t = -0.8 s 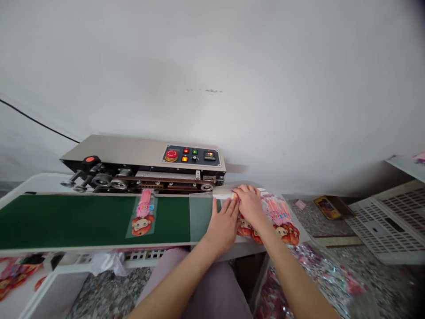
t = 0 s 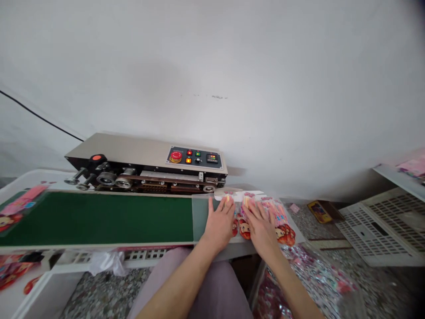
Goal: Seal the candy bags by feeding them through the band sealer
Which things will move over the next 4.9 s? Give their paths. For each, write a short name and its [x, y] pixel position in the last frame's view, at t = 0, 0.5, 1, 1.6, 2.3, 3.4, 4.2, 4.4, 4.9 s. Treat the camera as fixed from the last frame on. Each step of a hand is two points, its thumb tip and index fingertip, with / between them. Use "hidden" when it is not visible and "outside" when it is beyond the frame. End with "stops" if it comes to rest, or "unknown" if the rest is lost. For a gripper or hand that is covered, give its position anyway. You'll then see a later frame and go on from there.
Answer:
pink candy bag with cartoon girl: [228, 216] [209, 216] [147, 213] [147, 213] hidden hidden hidden hidden hidden
pink candy bag with cartoon girl: [246, 218] [230, 218] [228, 217] [218, 217] [133, 215] hidden hidden hidden hidden
pink candy bag with cartoon girl: hidden hidden hidden [240, 216] [240, 218] [214, 217] [114, 214] [114, 214] hidden
pink candy bag with cartoon girl: hidden hidden hidden hidden hidden hidden [247, 219] [257, 219] [257, 219]
left hand: [236, 218]/[237, 206] [209, 214]/[213, 202] [235, 229]/[235, 215] [223, 229]/[222, 210] [232, 232]/[236, 218] [217, 225]/[216, 207] [224, 226]/[228, 209] [222, 228]/[226, 212] [219, 232]/[224, 213]
right hand: [251, 219]/[242, 206] [234, 218]/[223, 205] [231, 199]/[223, 194] [239, 219]/[241, 203] [241, 217]/[245, 204] [228, 208]/[228, 194] [246, 210]/[239, 199] [244, 207]/[238, 199] [238, 205]/[228, 198]

